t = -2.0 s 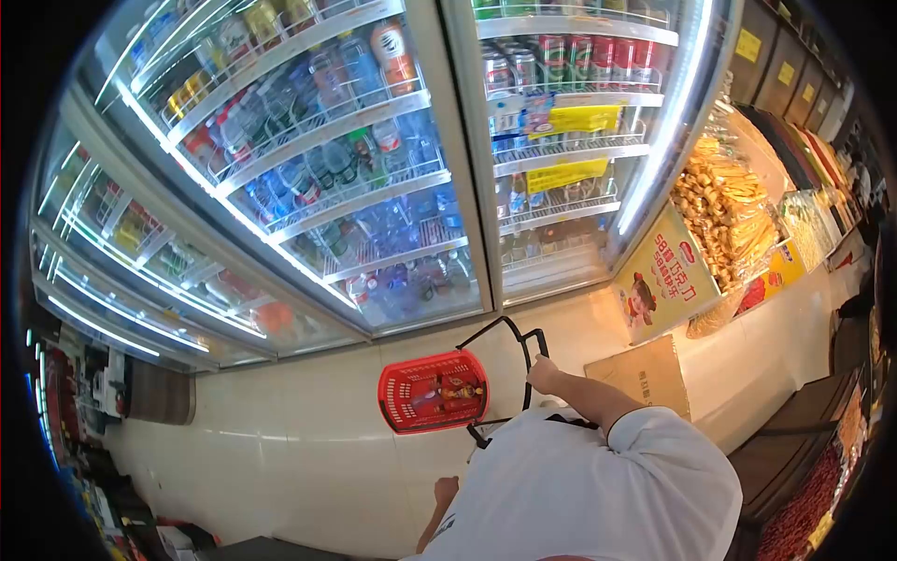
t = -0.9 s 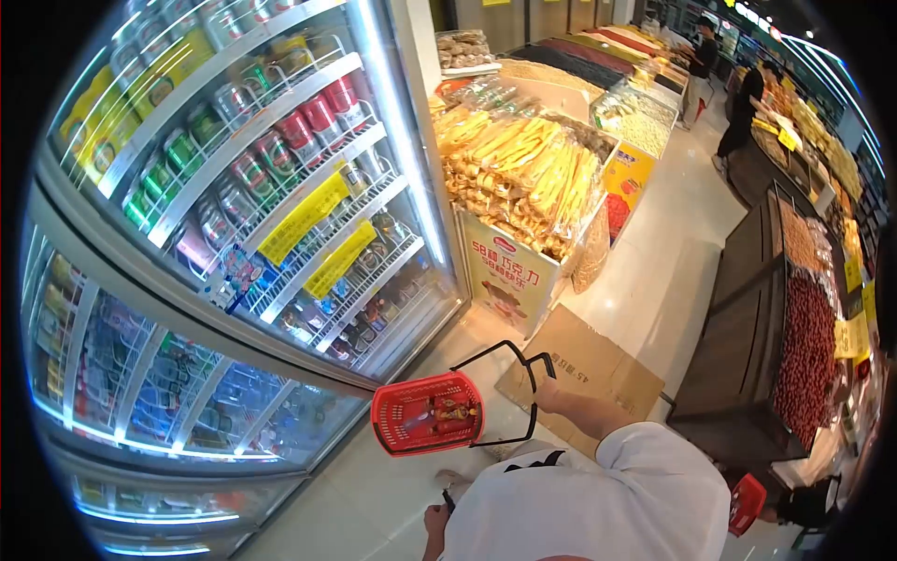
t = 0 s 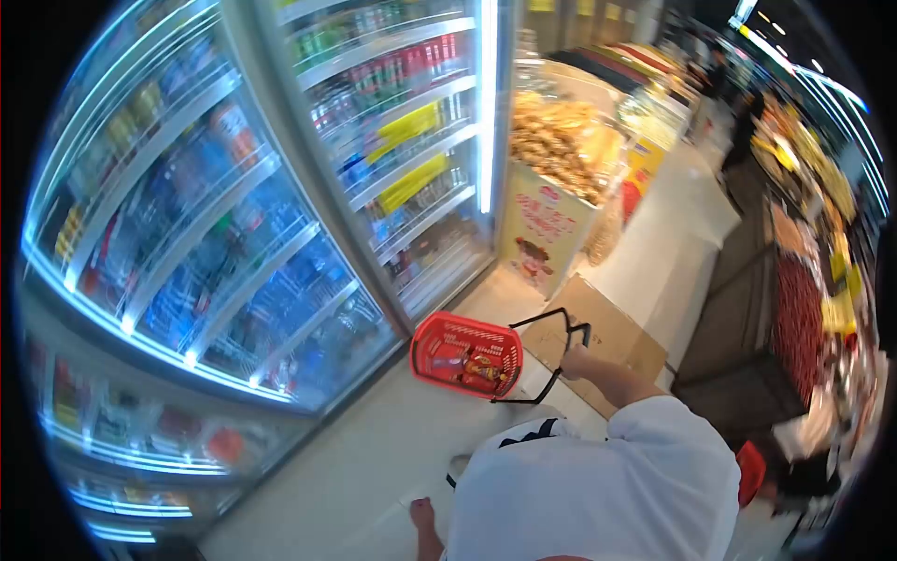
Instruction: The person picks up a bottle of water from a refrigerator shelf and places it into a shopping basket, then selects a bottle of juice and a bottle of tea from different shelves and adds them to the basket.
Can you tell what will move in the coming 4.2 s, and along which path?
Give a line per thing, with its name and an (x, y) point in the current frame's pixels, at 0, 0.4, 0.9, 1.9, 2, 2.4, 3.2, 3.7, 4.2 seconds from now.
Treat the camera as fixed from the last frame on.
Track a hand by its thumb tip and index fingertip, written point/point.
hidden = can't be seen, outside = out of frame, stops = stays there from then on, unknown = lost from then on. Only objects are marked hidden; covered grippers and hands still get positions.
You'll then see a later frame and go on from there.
red wheeled shopping basket: (467, 355) (434, 394) (374, 439) (329, 453) (336, 452) (335, 460) (297, 482) (271, 487) (255, 498)
left hand: (427, 497)/(425, 501) (431, 560)/outside (447, 551)/(455, 552) outside outside outside outside outside outside
right hand: (571, 375)/(573, 371) (496, 420)/(509, 403) (385, 454)/(389, 451) (321, 472)/(332, 471) (327, 467)/(340, 462) (331, 479)/(333, 473) (288, 496)/(294, 497) (265, 500)/(265, 502) (249, 506)/(252, 509)

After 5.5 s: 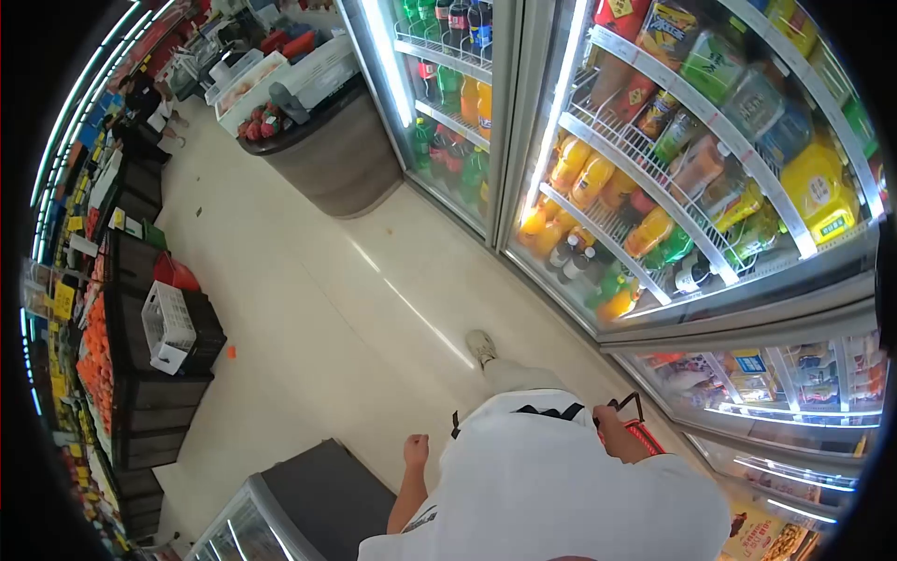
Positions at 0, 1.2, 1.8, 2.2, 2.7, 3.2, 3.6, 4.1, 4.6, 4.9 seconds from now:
red wheeled shopping basket: (642, 439) (570, 371) (511, 353) (488, 327) (501, 344) (521, 380) (513, 387) (489, 357) (479, 344) (483, 352)
left hand: (425, 435)/(422, 438) (320, 328)/(320, 333) (312, 345)/(311, 354) (307, 318)/(306, 323) (328, 311)/(328, 314) (342, 339)/(338, 339) (381, 295)/(380, 291) (319, 265)/(316, 265) (307, 270)/(304, 270) (340, 235)/(340, 234)
right hand: (597, 408)/(597, 409) (513, 358)/(513, 354) (468, 305)/(468, 307) (449, 270)/(446, 274) (423, 312)/(422, 316) (427, 360)/(431, 362) (422, 367)/(427, 368) (404, 317)/(411, 322) (384, 315)/(396, 320) (382, 324)/(391, 330)

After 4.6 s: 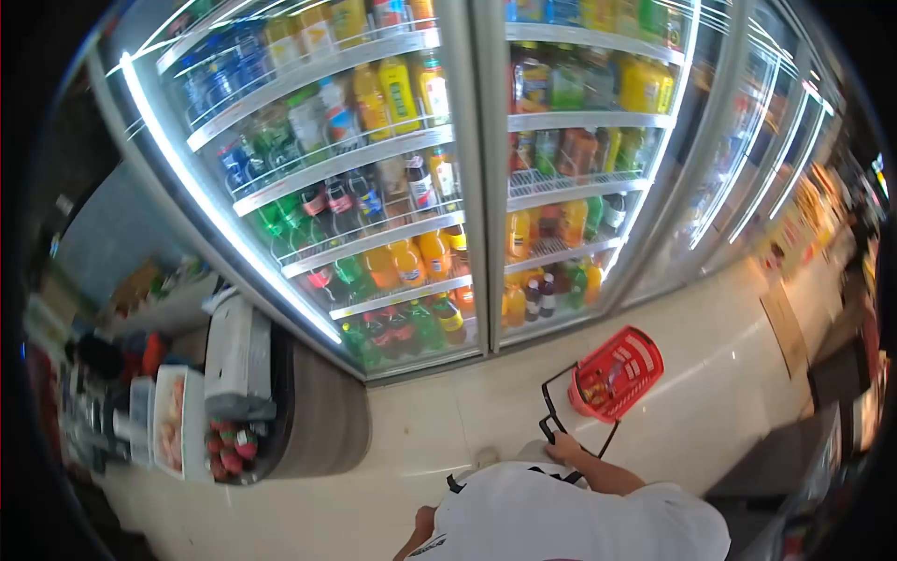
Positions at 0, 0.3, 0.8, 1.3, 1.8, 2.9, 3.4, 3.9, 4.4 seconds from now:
red wheeled shopping basket: (615, 374) (617, 374) (619, 374) (620, 376) (616, 374) (605, 387) (578, 400) (566, 405) (520, 413)
left hand: (441, 508)/(435, 512) (438, 456)/(432, 457) (550, 420)/(548, 424) (599, 433)/(592, 441) (587, 451)/(586, 448) (544, 401)/(542, 411) (485, 424)/(483, 430) (468, 428)/(468, 431) (410, 392)/(409, 399)
right hand: (548, 448)/(554, 441) (561, 448)/(566, 445) (582, 450)/(585, 445) (596, 439)/(600, 438) (596, 436)/(597, 433) (588, 422)/(587, 427) (564, 454)/(567, 454) (547, 463)/(551, 462) (553, 461)/(557, 460)

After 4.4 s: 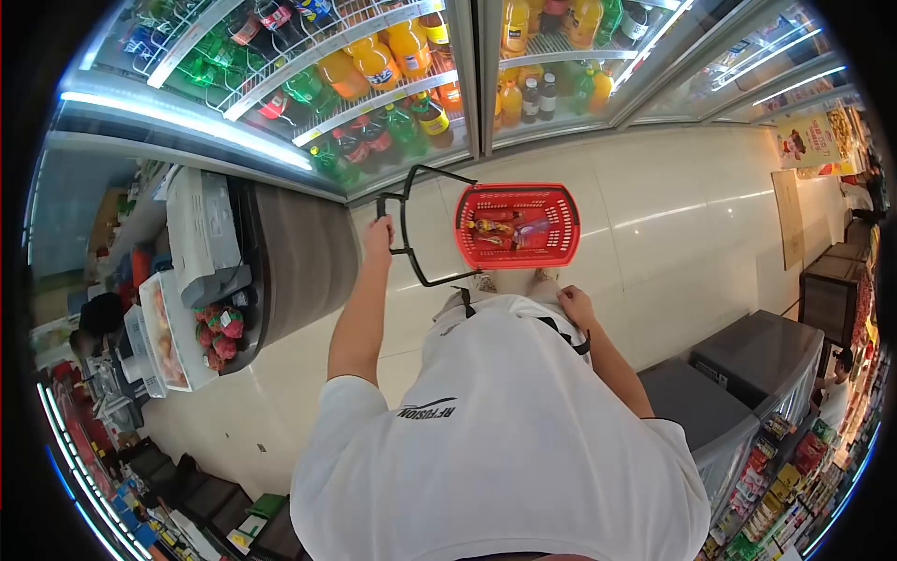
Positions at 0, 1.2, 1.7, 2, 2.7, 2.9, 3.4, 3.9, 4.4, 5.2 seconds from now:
red wheeled shopping basket: (517, 226) (405, 245) stops
glass refrigerator door: (575, 63) (575, 63) (575, 63) (575, 63) (575, 63) (575, 63) (575, 63) (575, 63) (583, 14) (707, 94)
left hand: (390, 215)/(389, 224) (293, 288)/(257, 286) (294, 290)/(254, 291) (294, 287)/(254, 287) (413, 234)/(390, 217) (505, 232)/(499, 225) (480, 215)/(471, 211) (473, 256)/(463, 256) (468, 363)/(461, 365) (420, 334)/(412, 331)
right hand: (559, 294)/(563, 292) (539, 287)/(544, 285) (540, 281)/(546, 278) (547, 273)/(553, 271) (573, 255)/(577, 255) (599, 241)/(601, 244) (617, 198)/(618, 202) outside outside (693, 143)/(688, 139)

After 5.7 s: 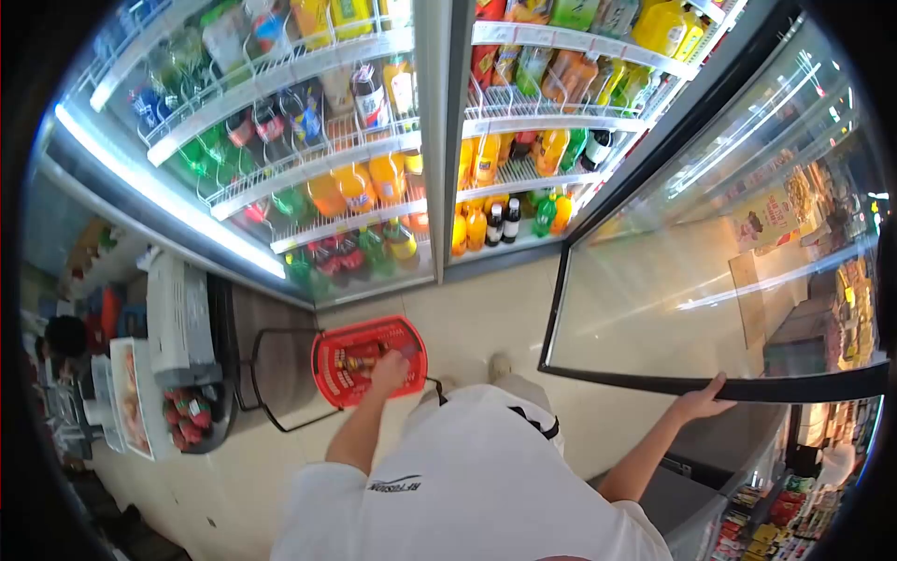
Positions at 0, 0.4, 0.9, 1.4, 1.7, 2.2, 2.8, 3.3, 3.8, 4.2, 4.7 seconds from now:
glass refrigerator door: (722, 259) (722, 273) (682, 279) (661, 276) (628, 282) (623, 290) (627, 299) (621, 302) (619, 293) (604, 286) (599, 273)
red-labeled drink bottle with yellow cap: (362, 373) (362, 373) (362, 373) (362, 373) (362, 373) (362, 373) (362, 373) (364, 371) (352, 369) (343, 369) (344, 400)
left hand: (406, 361)/(401, 363) (418, 395)/(412, 392) (500, 354)/(493, 349) (395, 385)/(390, 386) (360, 397)/(357, 399) (389, 386)/(389, 388) (388, 373)/(385, 371) (393, 375)/(393, 377) (378, 377)/(376, 373) (366, 377)/(365, 373) (373, 406)/(371, 399)
right hand: (727, 373)/(739, 379) (736, 376)/(746, 378) (654, 371)/(662, 371) (637, 370)/(641, 373) (633, 365)/(633, 372) (615, 362)/(612, 372) (623, 341)/(622, 349) (604, 338)/(603, 347) (611, 328)/(606, 337) (593, 326)/(585, 335) (569, 328)/(555, 339)

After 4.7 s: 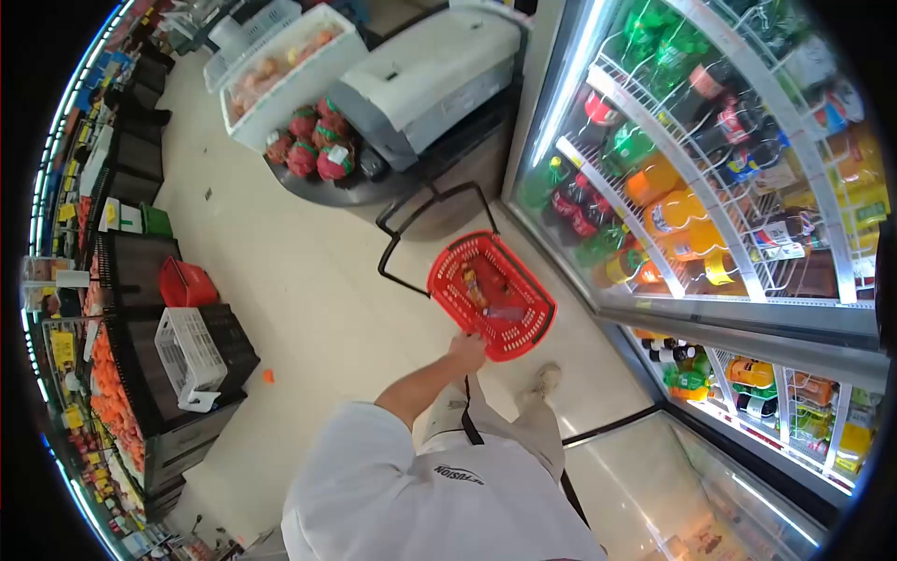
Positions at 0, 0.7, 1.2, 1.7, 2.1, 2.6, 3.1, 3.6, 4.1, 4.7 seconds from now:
glass refrigerator door: (687, 498) outside stops
red-labeled drink bottle with yellow cap: (475, 334) (579, 400) (657, 446) (689, 433) (698, 431) (704, 415) (758, 407) (831, 386) (827, 334) (821, 325)
left hand: (480, 357)/(482, 347) (544, 417)/(534, 409) (654, 459)/(645, 453) (662, 446)/(665, 405) (676, 444)/(683, 416) (671, 436)/(677, 398) (656, 418)/(672, 386) (496, 417)/(479, 398) (521, 410)/(504, 391) (500, 422)/(481, 410)
right hand: (623, 480)/(608, 471) (636, 421)/(643, 412) (622, 437)/(641, 412) (675, 413)/(678, 399) (709, 415)/(704, 395) (685, 418)/(691, 387) (740, 399)/(752, 388) (821, 370)/(832, 379) (814, 323)/(817, 331) (811, 307)/(821, 324)

